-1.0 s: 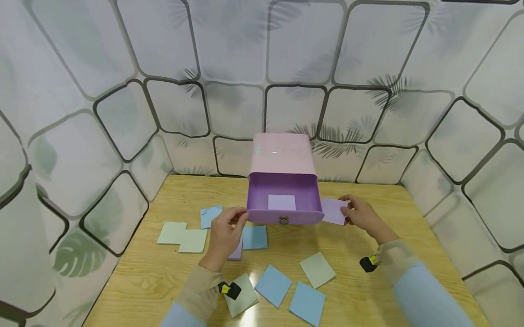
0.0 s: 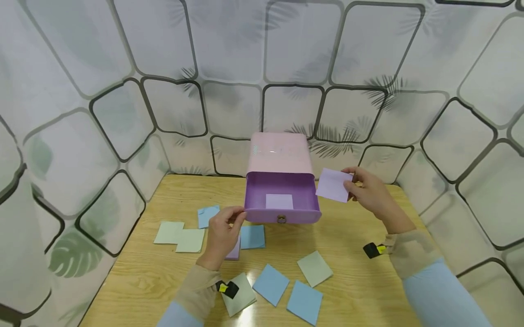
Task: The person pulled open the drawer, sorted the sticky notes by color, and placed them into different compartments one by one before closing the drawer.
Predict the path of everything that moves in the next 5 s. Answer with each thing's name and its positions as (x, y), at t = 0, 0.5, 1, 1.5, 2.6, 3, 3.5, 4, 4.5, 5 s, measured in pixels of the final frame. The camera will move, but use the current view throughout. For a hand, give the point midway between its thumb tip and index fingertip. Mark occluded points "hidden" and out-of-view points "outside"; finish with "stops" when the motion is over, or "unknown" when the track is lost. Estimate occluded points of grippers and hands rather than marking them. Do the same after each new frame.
purple sticky note pad: (334, 185) (313, 182) (299, 182) (287, 184) (280, 195) (280, 196) (279, 200) stops
right hand: (341, 177) (321, 174) (306, 174) (295, 176) (286, 186) (286, 189) (284, 194) stops

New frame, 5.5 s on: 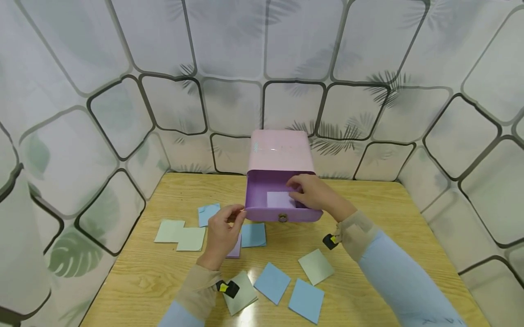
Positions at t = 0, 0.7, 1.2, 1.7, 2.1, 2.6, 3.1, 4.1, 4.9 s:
purple sticky note pad: (234, 250) (234, 250) (234, 250) (234, 250) (232, 245) (232, 246) (232, 245) (230, 245) (231, 237)
left hand: (245, 210) (230, 218) (224, 225) (229, 231) (230, 236) (230, 242) (229, 244) (225, 238) (225, 230)
right hand: (288, 190) (307, 197) (315, 212) (319, 215) stops

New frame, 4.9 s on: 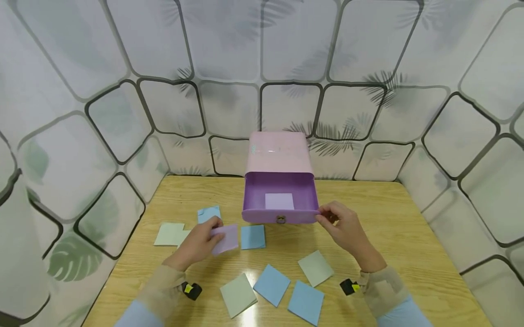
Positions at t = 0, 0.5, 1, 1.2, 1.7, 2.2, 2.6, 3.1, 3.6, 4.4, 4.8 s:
purple sticky note pad: (225, 239) (223, 229) (224, 223) (224, 219) (236, 196) (255, 187) (268, 189) (280, 191) (283, 194) (284, 199) (285, 201)
left hand: (223, 232) (219, 221) (218, 215) (220, 210) (232, 186) (251, 176) (264, 178) (276, 179) (279, 184) (278, 191) (279, 195)

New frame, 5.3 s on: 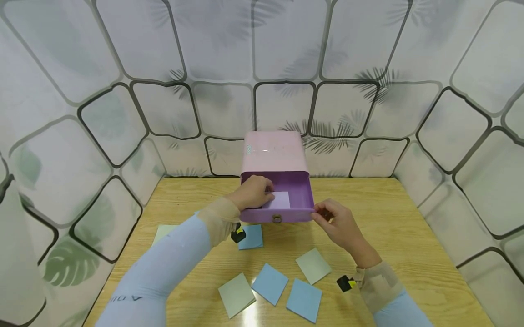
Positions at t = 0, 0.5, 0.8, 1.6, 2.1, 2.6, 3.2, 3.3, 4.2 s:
purple plastic drawer: (277, 211) (277, 211) (277, 211) (277, 211) (277, 211) (276, 209) (274, 201) (274, 200) (275, 190)
left hand: (274, 195) (271, 179) (259, 166) (257, 167) (253, 171) stops
right hand: (313, 214) (313, 214) (313, 214) (312, 214) (313, 213) (313, 211) (310, 203) (310, 201) (307, 187)

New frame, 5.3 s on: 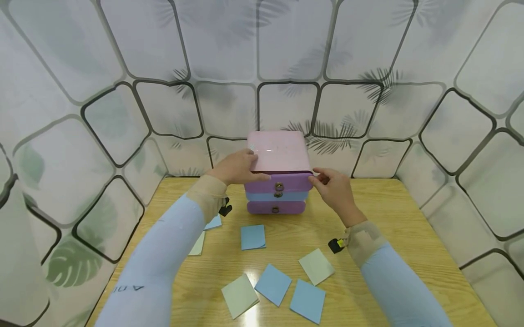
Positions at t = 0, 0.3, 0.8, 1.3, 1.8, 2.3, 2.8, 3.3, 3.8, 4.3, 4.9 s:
left hand: (262, 173) (261, 169) (260, 172) (259, 173) (259, 172) (259, 170) (274, 162) stops
right hand: (310, 174) (309, 173) (309, 173) (309, 172) (309, 172) (306, 181) (282, 201) (279, 198) (276, 196) (276, 194) (276, 200)

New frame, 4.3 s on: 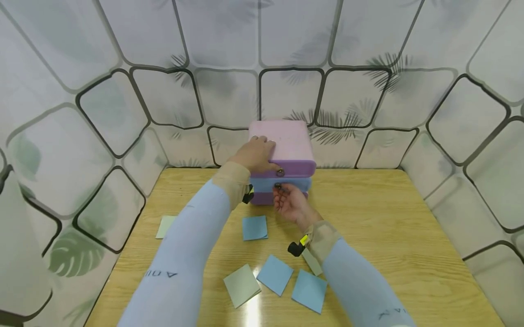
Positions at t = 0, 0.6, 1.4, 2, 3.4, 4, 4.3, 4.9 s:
blue plastic drawer: (279, 185) (280, 185) (280, 187) (280, 192) (282, 203) (282, 207) stops
right hand: (278, 186) (278, 192) (276, 197) (279, 203) (279, 220) (279, 224) stops

